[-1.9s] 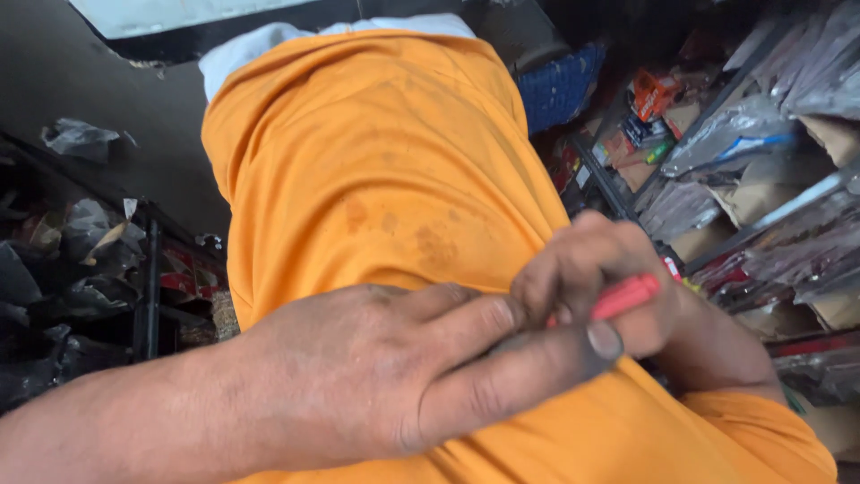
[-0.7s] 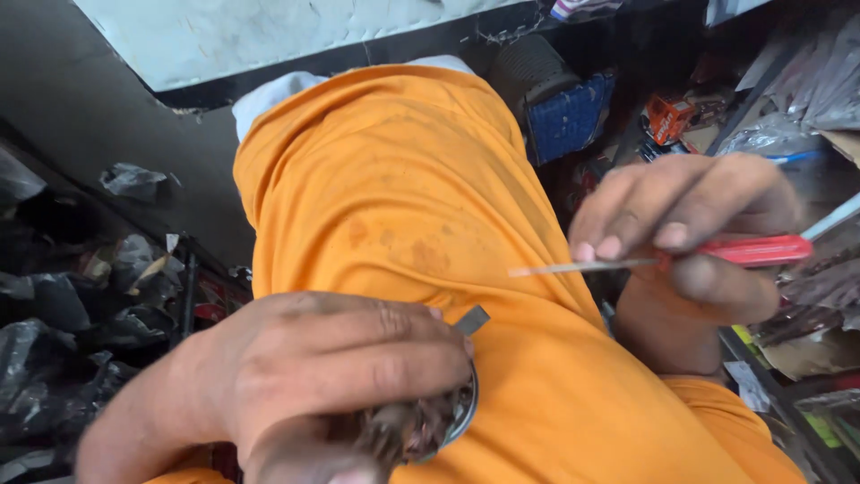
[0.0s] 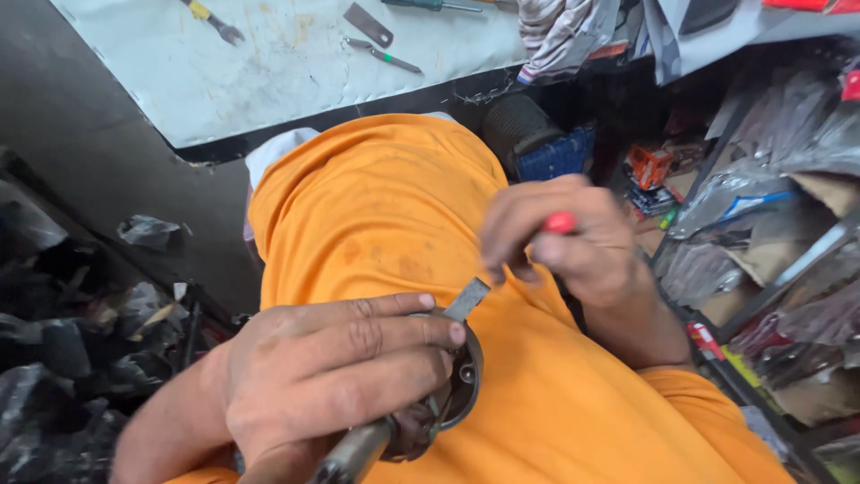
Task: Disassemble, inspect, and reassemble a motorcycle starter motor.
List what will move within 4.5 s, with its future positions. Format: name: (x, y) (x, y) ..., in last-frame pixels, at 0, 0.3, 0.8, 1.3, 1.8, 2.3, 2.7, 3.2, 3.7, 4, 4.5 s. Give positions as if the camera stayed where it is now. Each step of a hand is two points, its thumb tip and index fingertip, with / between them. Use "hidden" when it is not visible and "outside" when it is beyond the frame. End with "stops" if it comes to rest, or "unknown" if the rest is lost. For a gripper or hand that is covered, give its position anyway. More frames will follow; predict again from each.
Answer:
starter motor armature with end cap: (423, 397) (396, 387) (416, 324) (383, 397) (359, 374) (349, 326) (344, 285) (303, 269) (267, 293) (263, 295) (279, 299)
small red-handled screwdriver: (537, 239) (679, 366) (585, 356) (525, 255) (533, 234) (500, 52) (417, 51) (450, 33) stops
teal-handled screwdriver: (430, 4) (430, 4) (430, 4) (430, 4) (430, 4) (430, 4) (430, 4) (429, 6) (347, 187) (349, 194) (344, 199)
left hand: outside/(412, 372) (360, 431)/(422, 339) (412, 390)/(417, 373) (409, 397)/(410, 346) (387, 393)/(387, 296) (370, 380)/(276, 210) (380, 335)/(246, 198) (325, 318)/(274, 171) (306, 314)/(265, 196) (302, 305)/(257, 192) (302, 308)/(284, 195)
right hand: (544, 250)/(503, 267) (798, 399)/(733, 359) (587, 376)/(582, 371) (512, 241)/(509, 236) (524, 206)/(502, 203) (522, 32)/(524, 36) (418, 25)/outside outside (391, 149)/(401, 112) (385, 161)/(387, 137) (388, 177)/(385, 144)

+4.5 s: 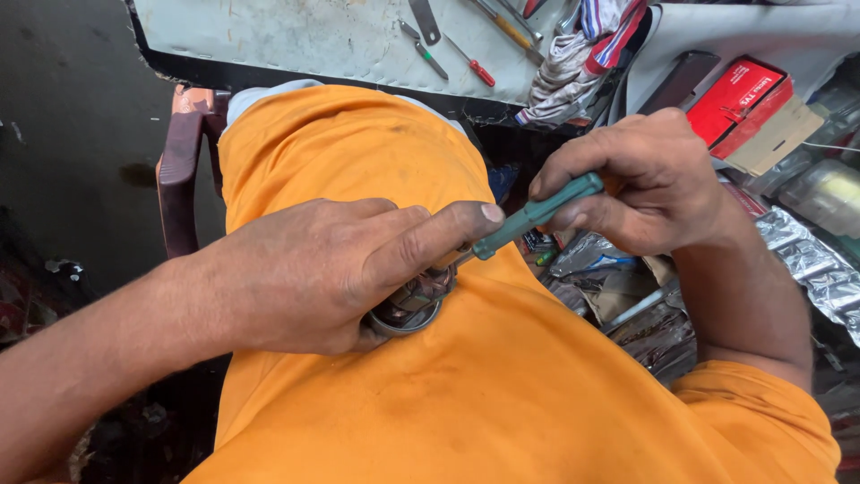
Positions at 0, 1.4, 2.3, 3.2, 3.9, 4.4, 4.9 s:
small red-handled screwdriver: (472, 63) (472, 63) (472, 63) (472, 63) (472, 63) (504, 80) (535, 96)
teal-handled screwdriver: (521, 223) (516, 222) (519, 218) (505, 256) (457, 65) (487, 20) (487, 20)
left hand: (398, 308)/(483, 206) (402, 297)/(494, 206) (390, 329)/(500, 214) (402, 335)/(489, 224) (374, 348)/(415, 201) (398, 341)/(447, 208) (399, 337)/(445, 209)
right hand: (561, 215)/(550, 183) (514, 237)/(513, 218) (516, 258)/(514, 230) (523, 280)/(503, 240) (436, 81)/(446, 66) (495, 76)/(508, 75) (523, 90)/(526, 77)

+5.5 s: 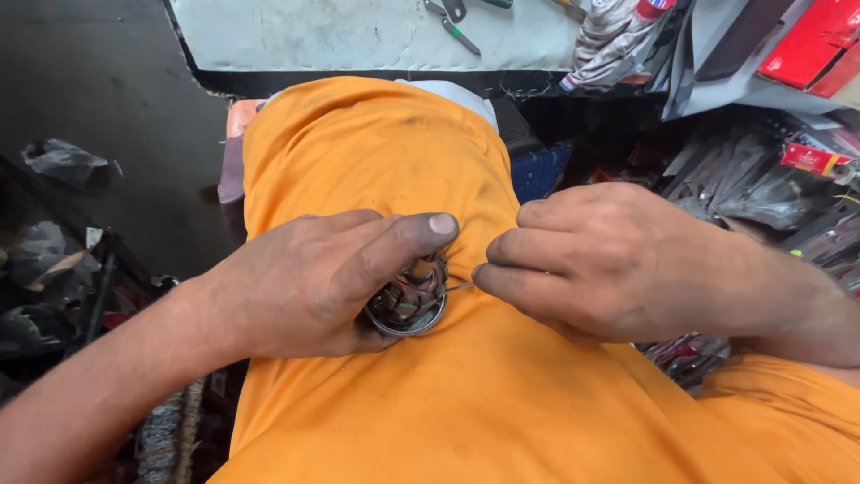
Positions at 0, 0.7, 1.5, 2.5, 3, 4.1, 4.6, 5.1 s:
starter motor armature with end cap: (407, 296) (414, 310) (414, 331) (418, 325) (427, 333) (439, 307) (450, 307) (402, 304)
small red-handled screwdriver: (473, 284) hidden hidden (520, 332) (519, 324) hidden hidden hidden
left hand: (412, 331)/(444, 220) (403, 334)/(462, 233) (405, 344)/(479, 263) (398, 337)/(451, 269) (414, 323)/(478, 267) (430, 325)/(512, 312) (417, 310)/(526, 329) (382, 335)/(434, 222)
right hand: (544, 314)/(491, 274) (486, 261)/(494, 256) (486, 290)/(507, 276) (561, 332)/(530, 309) (539, 312)/(524, 298) (495, 288)/(525, 264) (478, 272)/(510, 253) (450, 308)/(488, 274)

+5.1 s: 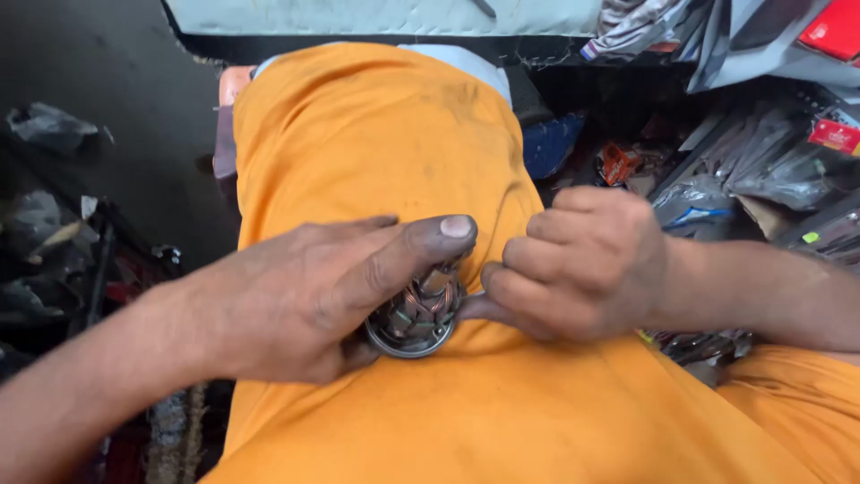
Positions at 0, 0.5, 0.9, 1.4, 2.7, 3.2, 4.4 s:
starter motor armature with end cap: (415, 309) (433, 307) (434, 312) (429, 294) (435, 312) (429, 282) (477, 342)
left hand: (391, 339)/(455, 224) (427, 359)/(456, 227) (446, 362)/(459, 266) (442, 346)/(460, 247) (442, 355)/(464, 257) (440, 330)/(461, 239) (482, 381)/(539, 214)
right hand: (464, 311)/(508, 277) (503, 293)/(516, 272) (505, 269)/(516, 264) (514, 288)/(516, 263) (475, 301)/(531, 274) (476, 284)/(508, 254) (810, 336)/outside

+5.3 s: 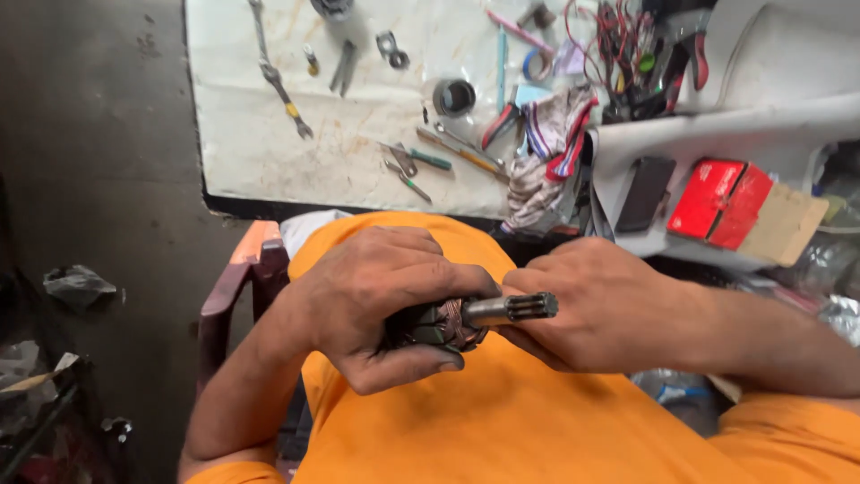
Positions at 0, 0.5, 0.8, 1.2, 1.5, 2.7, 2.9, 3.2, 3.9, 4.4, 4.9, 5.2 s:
starter motor armature with end cap: (446, 323) (429, 333) (422, 329) (413, 325) (400, 317) (379, 293) (360, 295) (331, 285) (298, 243) (282, 222) (284, 236) (289, 247)
small red-handled screwdriver: hidden hidden hidden hidden (447, 320) (440, 281) (423, 273) (438, 218) (459, 145) (467, 115) (424, 102) (382, 88)
teal-handled screwdriver: (418, 155) (418, 155) (418, 155) (418, 155) (418, 155) (418, 155) (418, 155) (418, 155) (418, 155) (418, 155) (418, 155) (477, 132)
left hand: (447, 368)/(481, 296) (423, 369)/(461, 309) (421, 367)/(452, 306) (415, 363)/(440, 301) (401, 349)/(425, 286) (394, 307)/(397, 231) (358, 312)/(372, 228) (335, 328)/(318, 246) (288, 286)/(302, 171) (287, 275)/(259, 122) (288, 272)/(287, 170) (283, 268)/(306, 186)
right hand: (509, 327)/(505, 311) (488, 358)/(478, 330) (492, 333)/(492, 326) (489, 337)/(478, 326) (501, 334)/(500, 319) (391, 350)/(410, 247) (364, 336)/(391, 231) (336, 332)/(350, 236) (304, 298)/(320, 200) (470, 118)/(469, 117) (455, 122)/(457, 103) (493, 138)/(489, 122)

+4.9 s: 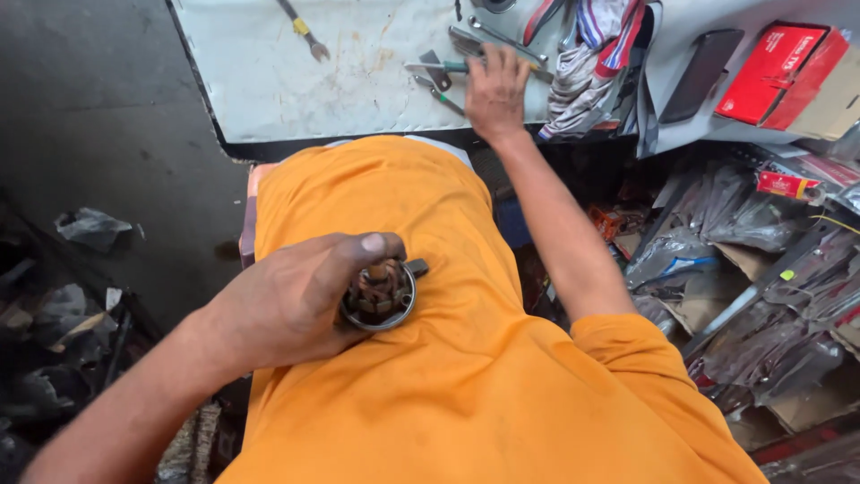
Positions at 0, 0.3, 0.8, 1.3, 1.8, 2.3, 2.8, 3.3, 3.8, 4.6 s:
starter motor armature with end cap: (378, 292) (387, 303) (387, 315) (389, 323) (393, 331) (405, 334) (413, 337) (412, 345) (421, 343) (394, 341)
small red-handled screwdriver: (471, 86) (448, 96) stops
teal-handled screwdriver: (447, 66) (543, 123) (459, 280) (453, 290) (462, 298) (474, 305) (483, 311) (465, 319) (467, 323) (446, 342)
left hand: (378, 317)/(378, 232) (373, 314)/(403, 246) (372, 313)/(422, 248) (373, 321)/(428, 259) (379, 330)/(432, 267) (390, 344)/(438, 272) (396, 350)/(440, 277) (389, 339)/(440, 291) (401, 341)/(444, 294) (380, 351)/(419, 297)
right hand: (470, 76)/(471, 54) (565, 129)/(560, 112) (526, 281)/(472, 266) (512, 292)/(466, 277) (522, 291)/(470, 281) (534, 305)/(480, 290) (539, 307)/(484, 299) (505, 332)/(498, 294) (523, 327)/(496, 304) (508, 352)/(493, 341)

